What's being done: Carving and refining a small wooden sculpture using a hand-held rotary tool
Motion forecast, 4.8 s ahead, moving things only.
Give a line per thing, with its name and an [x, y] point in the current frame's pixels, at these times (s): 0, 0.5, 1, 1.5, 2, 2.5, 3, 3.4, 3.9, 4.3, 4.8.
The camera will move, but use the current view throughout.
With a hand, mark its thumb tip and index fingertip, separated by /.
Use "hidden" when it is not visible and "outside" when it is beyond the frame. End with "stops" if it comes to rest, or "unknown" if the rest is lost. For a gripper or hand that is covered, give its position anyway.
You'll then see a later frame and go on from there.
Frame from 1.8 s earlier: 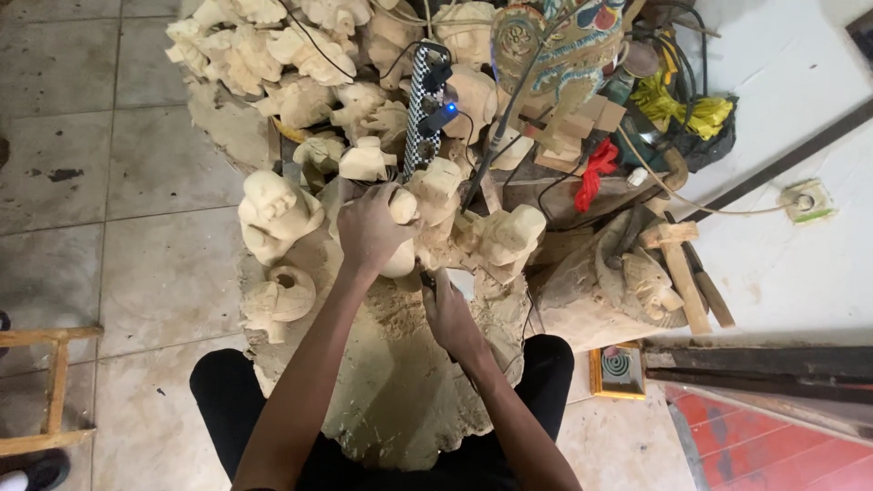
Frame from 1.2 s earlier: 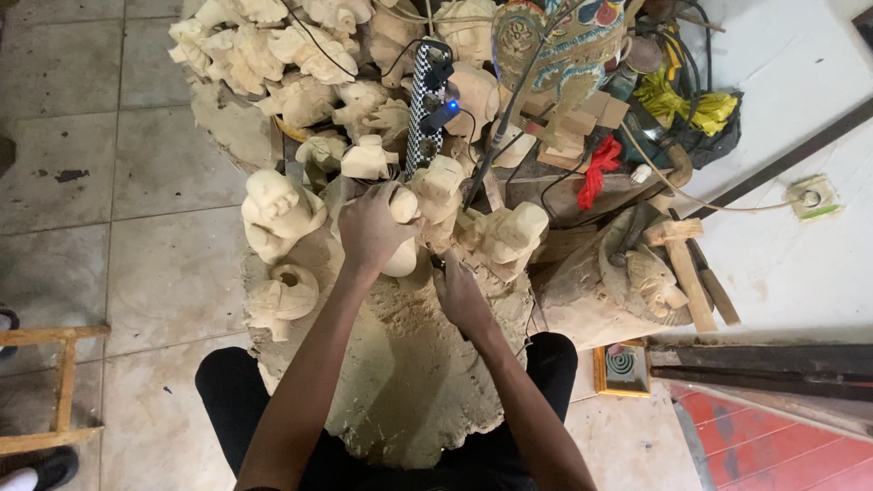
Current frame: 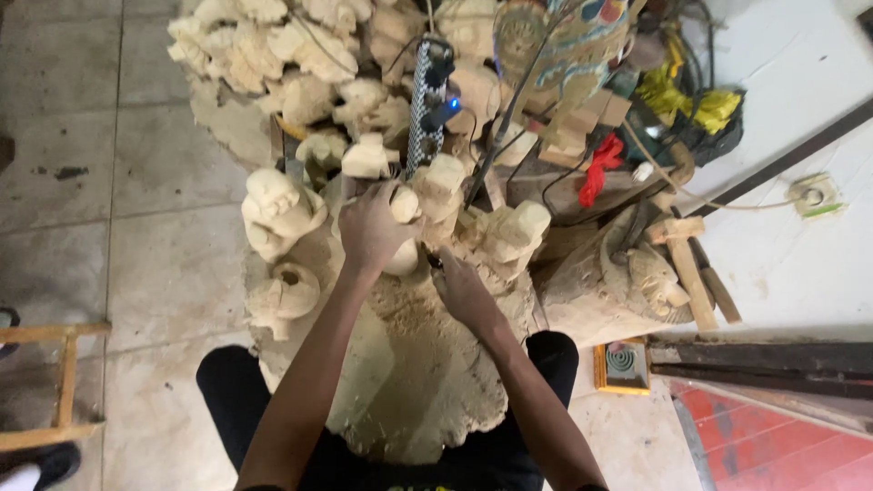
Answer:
pale wooden figurine with rounded head: [401, 241] [401, 240] [401, 241] [401, 241] [401, 240] [401, 241] [401, 242] [401, 241] [396, 245] [394, 247] [377, 245]
black hand-held rotary tool: [438, 265] [437, 277] [442, 278] [437, 271] [439, 278] [442, 284] [444, 287] [445, 290] [442, 277] [446, 276] [457, 262]
left hand: [425, 222]/[400, 187] [424, 222]/[399, 187] [423, 222]/[398, 186] [423, 225]/[398, 190] [424, 222]/[399, 188] [423, 222]/[400, 189] [426, 221]/[401, 187] [425, 223]/[401, 187] [417, 224]/[392, 191] [413, 230]/[387, 195] [389, 221]/[364, 187]
right hand: [433, 276]/[431, 265] [433, 287]/[433, 277] [433, 292]/[436, 284] [427, 280]/[426, 265] [428, 287]/[428, 276] [433, 292]/[436, 284] [432, 296]/[435, 290] [432, 296]/[434, 289] [430, 282]/[431, 271] [430, 286]/[434, 275] [448, 261]/[446, 248]

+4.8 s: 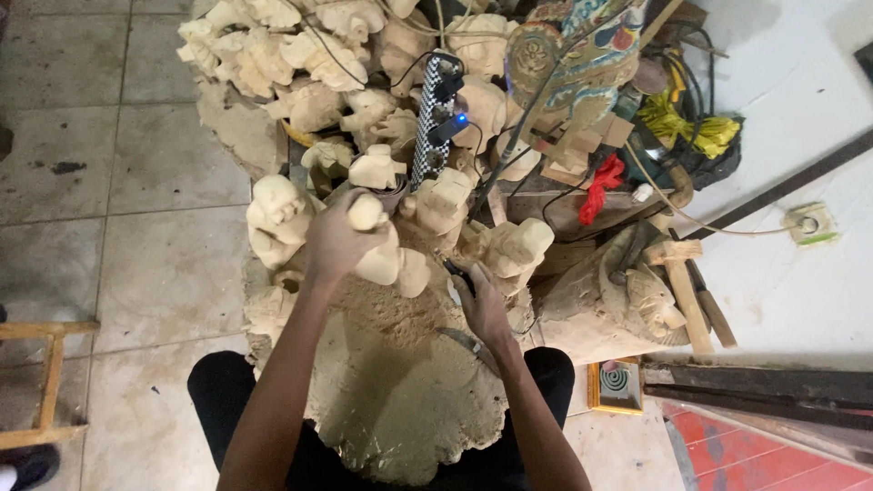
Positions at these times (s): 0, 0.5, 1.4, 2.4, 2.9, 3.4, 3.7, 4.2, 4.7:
pale wooden figurine with rounded head: [382, 255] [393, 257] [394, 255] [392, 253] [402, 255] stops
black hand-held rotary tool: [461, 276] [457, 278] [456, 285] [459, 281] [459, 281] [455, 304] [470, 283] [468, 278] [477, 266]
left hand: [395, 232]/[371, 197] [412, 235]/[392, 189] [411, 230]/[392, 193] [408, 229]/[389, 190] [422, 232]/[403, 195] [432, 236]/[410, 201] [430, 235]/[409, 202] [391, 246]/[370, 222] [375, 241]/[360, 220]
right hand: [452, 274]/[450, 262] [446, 280]/[445, 273] [445, 284]/[445, 284] [447, 274]/[447, 270] [446, 281]/[445, 276] [439, 306]/[435, 298] [460, 283]/[461, 272] [435, 302]/[454, 255] [436, 289]/[457, 247]

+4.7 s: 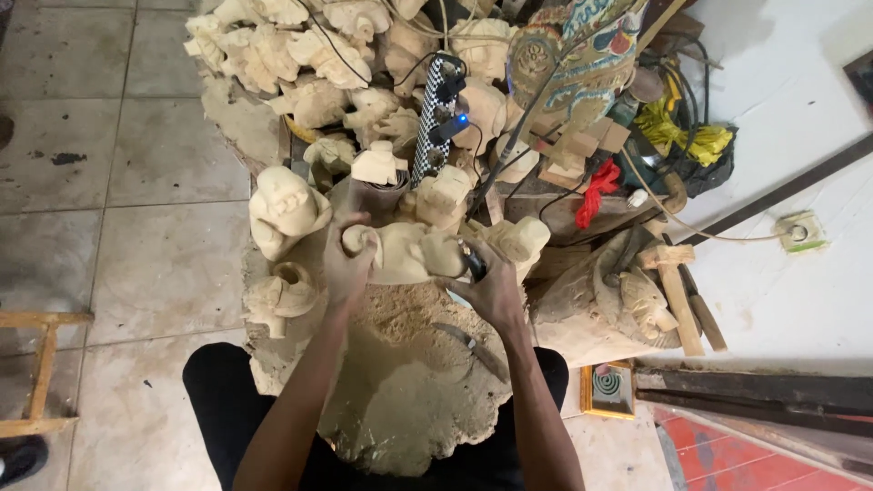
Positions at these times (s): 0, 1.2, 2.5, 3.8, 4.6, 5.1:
black hand-held rotary tool: [473, 262] [468, 260] [457, 261] [460, 242] [459, 251] [468, 243]
left hand: [374, 235]/[360, 215] [429, 262]/[409, 201] [430, 260]/[414, 183] [428, 263]/[421, 199] stops
right hand: [433, 284]/[454, 243] [461, 262]/[466, 245] [448, 259]/[445, 247] [451, 243]/[447, 233] [450, 250]/[450, 239] [457, 240]/[458, 229]

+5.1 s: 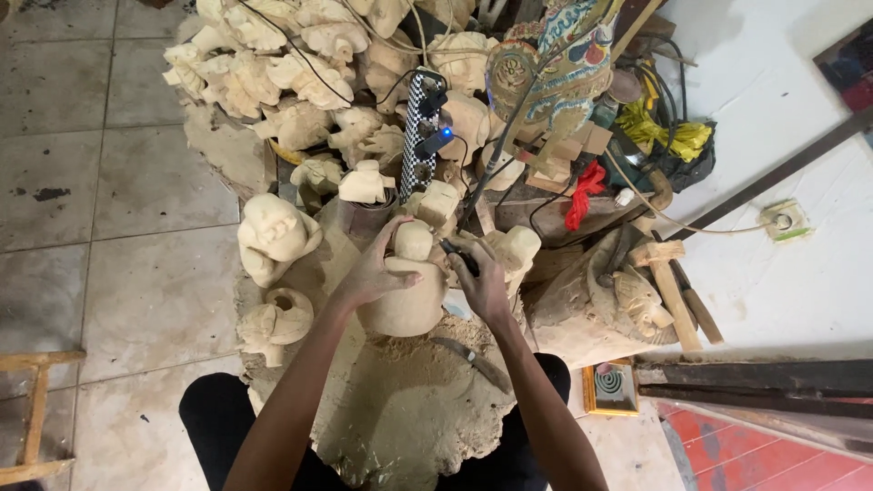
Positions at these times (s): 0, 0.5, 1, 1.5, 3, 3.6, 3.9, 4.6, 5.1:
left hand: [424, 281]/[413, 217] [423, 276]/[410, 210] [440, 271]/[416, 210] [443, 273]/[416, 207] [442, 268]/[422, 201] [449, 279]/[432, 207] [450, 282]/[435, 208] [438, 283]/[426, 208] [436, 284]/[426, 206]

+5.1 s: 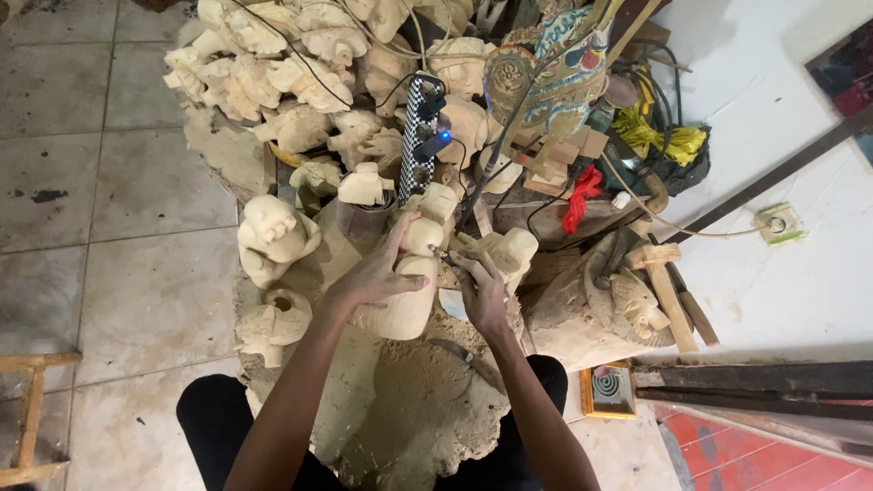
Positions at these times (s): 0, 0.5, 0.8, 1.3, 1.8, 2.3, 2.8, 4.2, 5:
left hand: [436, 283]/[427, 207] [434, 283]/[428, 208] [426, 284]/[421, 211] [427, 283]/[424, 210] [424, 288]/[421, 211] [424, 290]/[419, 214] [426, 285]/[403, 200] [431, 288]/[407, 211] [429, 284]/[408, 209]

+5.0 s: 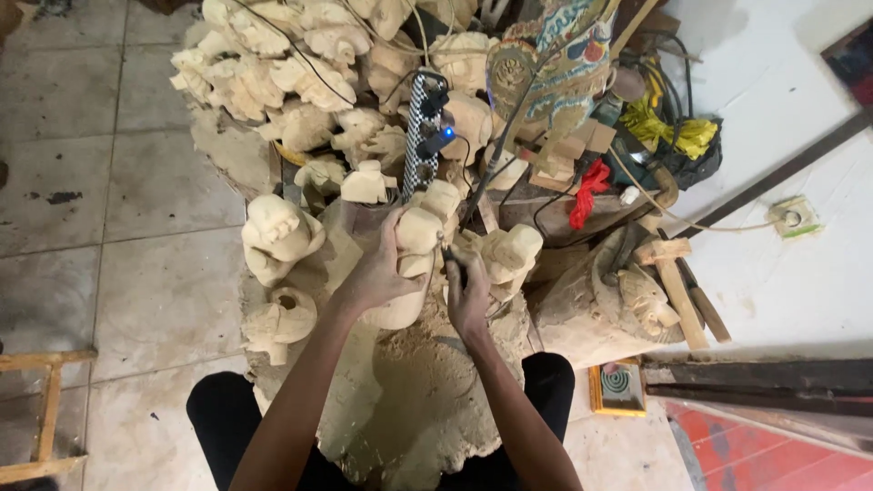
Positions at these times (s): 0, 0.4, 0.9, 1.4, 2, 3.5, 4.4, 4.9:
left hand: [429, 283]/[407, 208] [438, 276]/[410, 203] [445, 279]/[420, 205] [440, 279]/[413, 203] [417, 277]/[396, 204] [428, 273]/[397, 211] [448, 274]/[430, 202] [441, 276]/[416, 213]

